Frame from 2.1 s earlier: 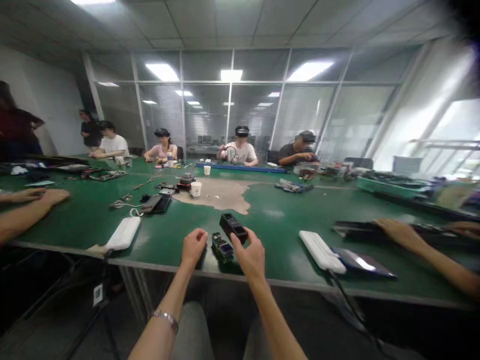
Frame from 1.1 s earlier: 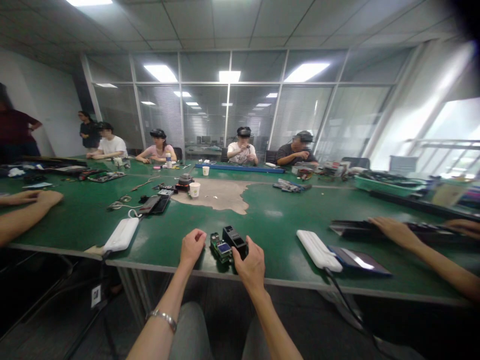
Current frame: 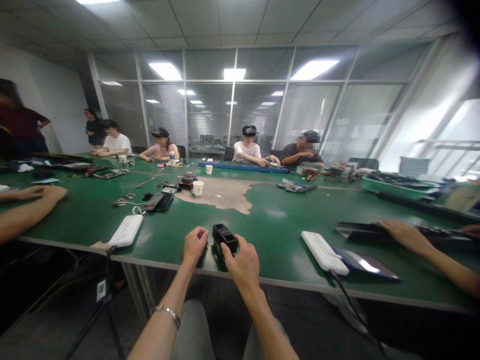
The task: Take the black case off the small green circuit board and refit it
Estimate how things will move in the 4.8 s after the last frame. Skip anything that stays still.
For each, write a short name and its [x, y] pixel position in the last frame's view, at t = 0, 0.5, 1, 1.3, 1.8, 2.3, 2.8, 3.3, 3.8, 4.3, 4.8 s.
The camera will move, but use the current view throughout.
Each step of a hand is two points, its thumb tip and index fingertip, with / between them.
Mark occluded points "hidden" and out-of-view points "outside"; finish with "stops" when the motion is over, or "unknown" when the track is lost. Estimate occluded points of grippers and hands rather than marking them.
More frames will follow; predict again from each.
black plastic case: [225, 239] [224, 245] [224, 243] [224, 243] [239, 224] [239, 241] [241, 235] [225, 235] [223, 243] [223, 241] [240, 234]
right hand: [227, 245]/[234, 236] [223, 254]/[235, 239] [222, 250]/[231, 240] [222, 249]/[231, 241] [239, 232]/[248, 224] [240, 249]/[248, 241] [241, 241]/[248, 235] [225, 240]/[233, 235] [222, 254]/[233, 240] [224, 247]/[230, 241] [241, 240]/[247, 234]

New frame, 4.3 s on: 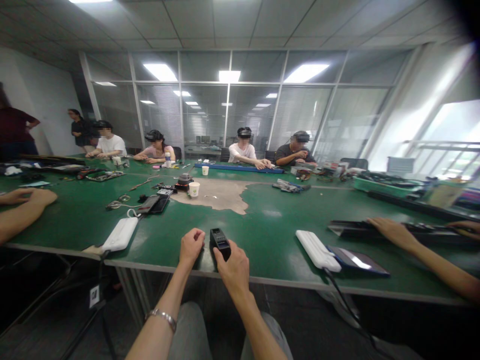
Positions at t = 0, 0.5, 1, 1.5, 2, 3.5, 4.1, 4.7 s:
black plastic case: [220, 242] [236, 235] [233, 241] [236, 239] [222, 235] [230, 229] [235, 243] [235, 242]
right hand: [220, 248]/[226, 242] [237, 241]/[243, 234] [234, 248]/[242, 239] [238, 245]/[244, 239] [222, 243]/[229, 237] [230, 237]/[237, 228] [236, 250]/[245, 240] [237, 250]/[245, 240]

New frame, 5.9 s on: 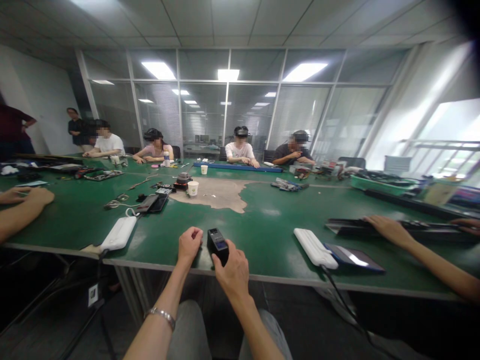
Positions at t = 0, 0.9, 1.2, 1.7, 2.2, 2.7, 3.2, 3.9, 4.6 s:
black plastic case: [218, 244] [233, 229] [234, 238] [234, 239] [231, 233] [218, 234] [218, 244] [219, 243] [236, 239]
right hand: [219, 254]/[227, 240] [234, 236]/[241, 229] [236, 244]/[242, 237] [236, 244]/[245, 234] [235, 238]/[242, 231] [220, 239]/[228, 232] [219, 255]/[227, 240] [219, 250]/[225, 242] [238, 244]/[245, 237]

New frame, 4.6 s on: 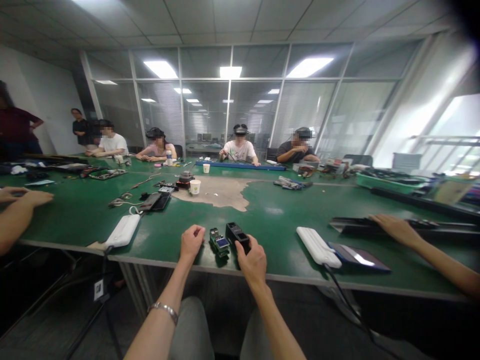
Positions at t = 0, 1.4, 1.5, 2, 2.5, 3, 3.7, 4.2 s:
black plastic case: [238, 237] [229, 228] [225, 231] [220, 234] [220, 242] [218, 239] [234, 224] [238, 237]
right hand: [240, 242]/[247, 236] [232, 235]/[240, 229] [227, 235]/[234, 229] [221, 241]/[229, 235] [218, 249]/[231, 235] [219, 247]/[227, 235] [235, 231]/[245, 221] [238, 242]/[245, 233]

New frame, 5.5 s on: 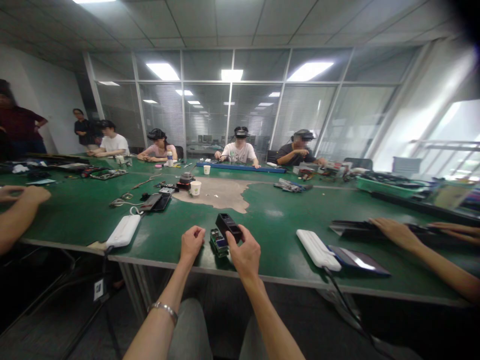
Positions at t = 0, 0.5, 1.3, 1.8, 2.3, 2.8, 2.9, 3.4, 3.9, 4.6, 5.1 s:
black plastic case: [229, 227] [219, 236] [219, 244] [220, 243] [230, 228] [236, 239] stops
right hand: [231, 234]/[239, 225] [219, 238]/[227, 231] [217, 250]/[229, 237] [219, 248]/[226, 240] [233, 235]/[239, 227] [236, 246]/[245, 236] stops

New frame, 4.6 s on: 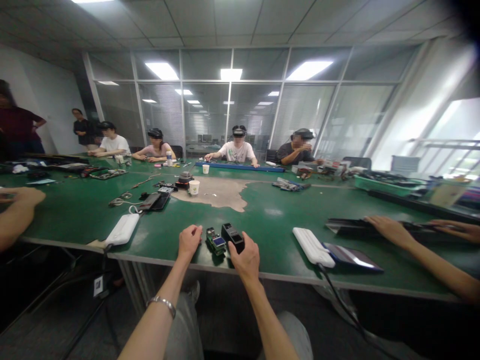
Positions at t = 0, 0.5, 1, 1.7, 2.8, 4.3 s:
black plastic case: [233, 237] [233, 237] [227, 227] [215, 236] [216, 235] [232, 238]
right hand: [233, 242]/[244, 232] [233, 242]/[243, 234] [230, 231]/[235, 227] [217, 241]/[223, 233] [216, 240]/[222, 235] [233, 244]/[242, 235]

